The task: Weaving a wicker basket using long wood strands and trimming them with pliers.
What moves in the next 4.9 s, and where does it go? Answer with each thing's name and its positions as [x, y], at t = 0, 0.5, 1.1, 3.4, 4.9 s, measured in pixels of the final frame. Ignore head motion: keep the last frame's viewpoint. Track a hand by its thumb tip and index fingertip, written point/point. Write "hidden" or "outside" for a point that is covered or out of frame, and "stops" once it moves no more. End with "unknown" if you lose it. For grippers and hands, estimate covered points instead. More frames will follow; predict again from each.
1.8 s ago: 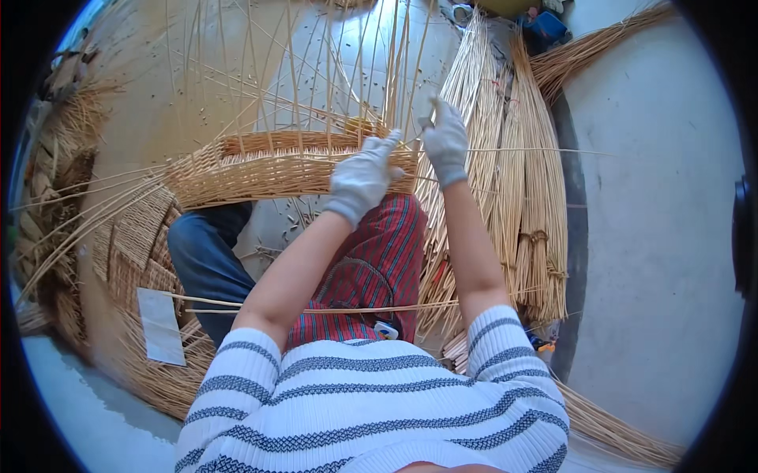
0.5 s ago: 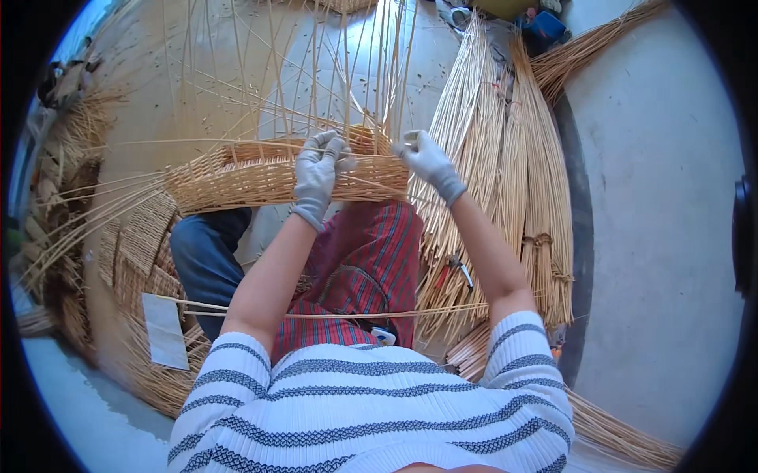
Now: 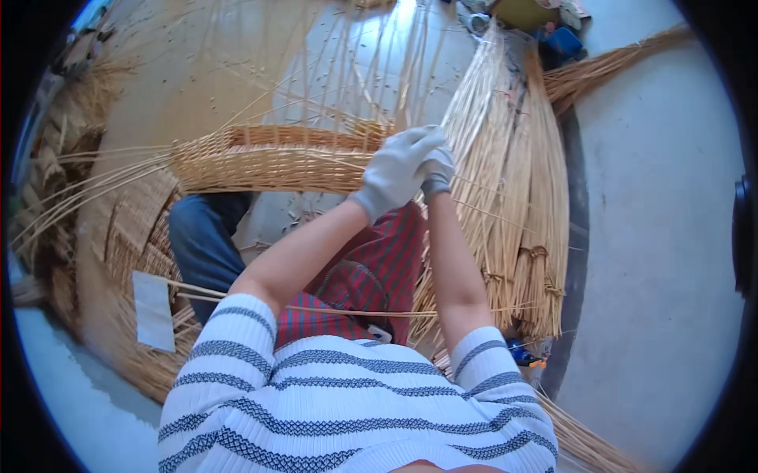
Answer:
partly woven wicker basket: [290, 161] [262, 167] [281, 167] [309, 159] [290, 162]
left hand: [414, 154]/[423, 129] [344, 172]/[312, 126] [353, 173]/[349, 134] [218, 146]/[212, 131] [254, 150]/[263, 115]
right hand: [403, 141]/[416, 128] [332, 97]/[339, 65] [432, 146]/[425, 149] [235, 62]/[250, 31] [286, 139]/[277, 137]

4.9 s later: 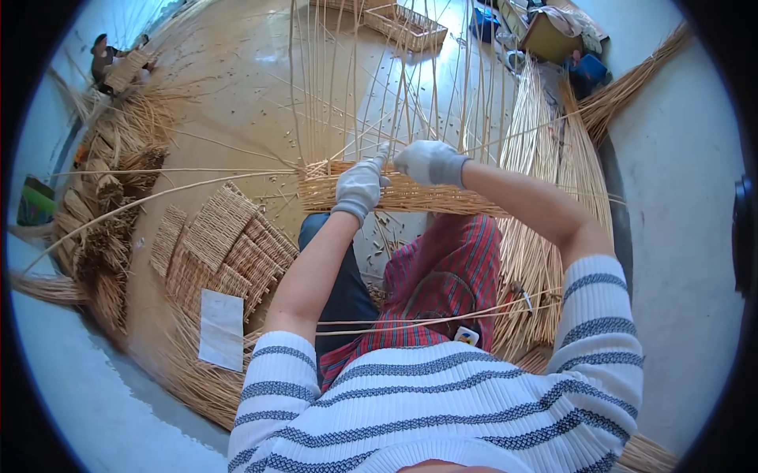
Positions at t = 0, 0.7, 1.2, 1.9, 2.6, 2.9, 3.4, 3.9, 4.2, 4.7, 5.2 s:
thin flexible wicker strand: [509, 134] [355, 275] [303, 273] [358, 281] hidden hidden hidden hidden hidden hidden hidden
left hand: [374, 177]/[383, 147] [358, 200]/[355, 190] [333, 178]/[330, 178] [383, 183]/[376, 181] [189, 266]/[196, 268] [245, 374]/[245, 384] [310, 209]/[304, 177] [320, 207]/[300, 184] [324, 203]/[303, 181] [348, 176]/[343, 176] [340, 184]/[331, 176]
right hand: [408, 170]/[397, 168] [403, 190]/[403, 190] [361, 174]/[381, 173] [376, 168]/[373, 166] [389, 177]/[365, 166] [345, 153]/[348, 139] [336, 115]/[350, 114] [318, 124]/[320, 117] [384, 159]/[372, 157] [365, 165]/[373, 162] [316, 141]/[306, 142]

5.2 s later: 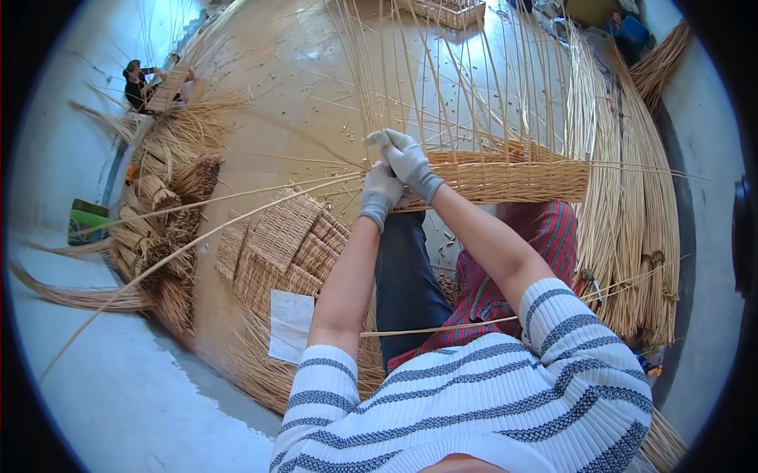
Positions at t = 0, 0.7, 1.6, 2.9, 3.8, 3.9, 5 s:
long wicker strand: hidden [479, 279] [470, 303] stops
left hand: [407, 179]/[397, 171] [409, 159]/[408, 168] [349, 189]/[345, 200] [391, 164]/[376, 161] [434, 199]/[435, 160] [432, 198]/[432, 160] [442, 151]/[445, 131]
right hand: [376, 138]/[366, 140] [448, 261]/[431, 259] [342, 251]/[319, 226] [375, 90]/[372, 79] [438, 111]/[436, 80] [438, 109]/[440, 74] [458, 179]/[452, 175]

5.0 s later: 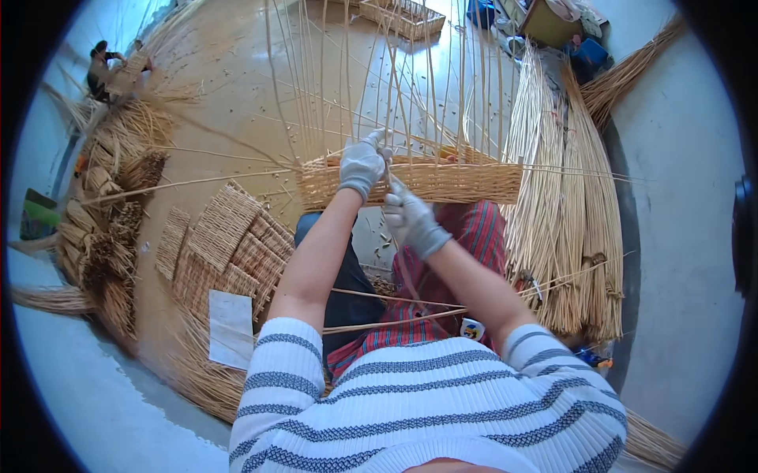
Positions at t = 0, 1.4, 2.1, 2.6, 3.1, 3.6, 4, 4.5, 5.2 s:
long wicker strand: [403, 299] [403, 299] [403, 299] [403, 299] [382, 311] hidden hidden hidden hidden
thin flexible wicker strand: [403, 260] [337, 284] [376, 304] [240, 244] hidden hidden hidden hidden hidden
long thick wicker strand: [415, 319] [415, 319] [415, 319] [415, 319] [406, 319] [446, 277] [483, 233] hidden hidden
left hand: [377, 152]/[382, 133] [356, 189]/[352, 181] [380, 181]/[367, 175] [379, 217]/[388, 208] [365, 332]/[346, 293] [264, 331]/[262, 325] [292, 377]/[286, 387] [267, 295]/[264, 297] [312, 193]/[307, 183]
right hand: [392, 179]/[385, 175] [367, 160]/[369, 157] [367, 163]/[361, 161] [371, 161]/[362, 147] [395, 262]/[375, 227] [339, 317]/[326, 306] [318, 218]/[321, 173] [305, 166]/[297, 158] [315, 170]/[322, 157]

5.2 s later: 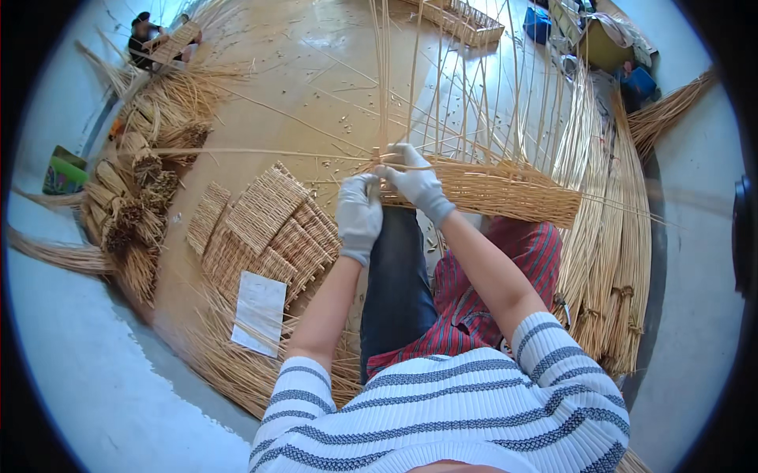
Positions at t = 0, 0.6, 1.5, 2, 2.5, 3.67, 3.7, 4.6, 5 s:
left hand: [373, 189]/[369, 178] [371, 176]/[359, 162] [397, 173]/[409, 162] [398, 170]/[405, 157] [407, 169]/[412, 155] [385, 170]/[379, 152] [384, 170]/[378, 153] [386, 158]/[378, 150] [366, 163]/[354, 158]
right hand: [380, 166]/[387, 154] [370, 160]/[375, 155] [427, 158]/[436, 152] [410, 114]/[392, 114] [426, 270]/[409, 271] [435, 165]/[429, 161] [440, 165]/[433, 165] [396, 153]/[397, 152] [402, 162]/[399, 161]

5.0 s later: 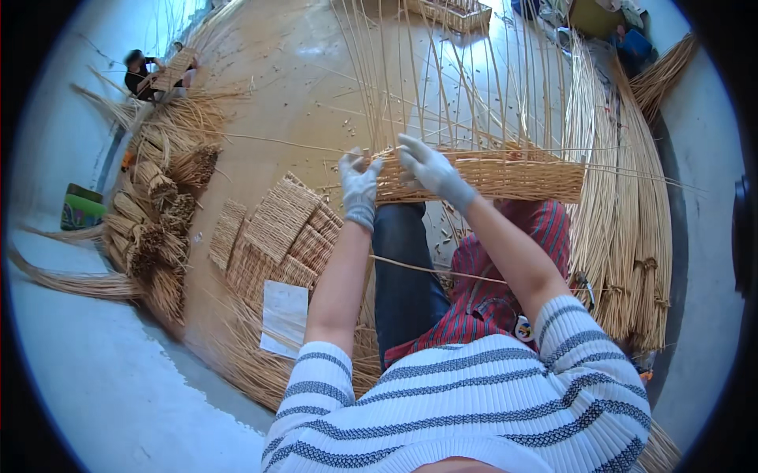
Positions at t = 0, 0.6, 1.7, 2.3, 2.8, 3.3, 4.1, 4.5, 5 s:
partly woven wicker basket: [476, 176] [475, 175] [477, 177] [474, 176] [479, 174] [492, 173] [482, 176] stops
thin flexible wicker strand: hidden [526, 73] hidden [403, 226] hidden hidden hidden hidden hidden
left hand: [371, 159]/[360, 155] [428, 176]/[433, 144] [404, 151]/[400, 157] [441, 166]/[438, 163] [332, 217]/[349, 212] [333, 249]/[340, 251] [391, 177]/[373, 160] [389, 174]/[370, 159] [411, 155]/[410, 135]
right hand: [405, 155]/[403, 154] [474, 120]/[483, 104] [423, 157]/[442, 151] [438, 151]/[435, 148] [456, 152]/[442, 142] [401, 106]/[417, 116] [395, 99]/[400, 96] [454, 138]/[444, 141] [433, 142]/[443, 133]

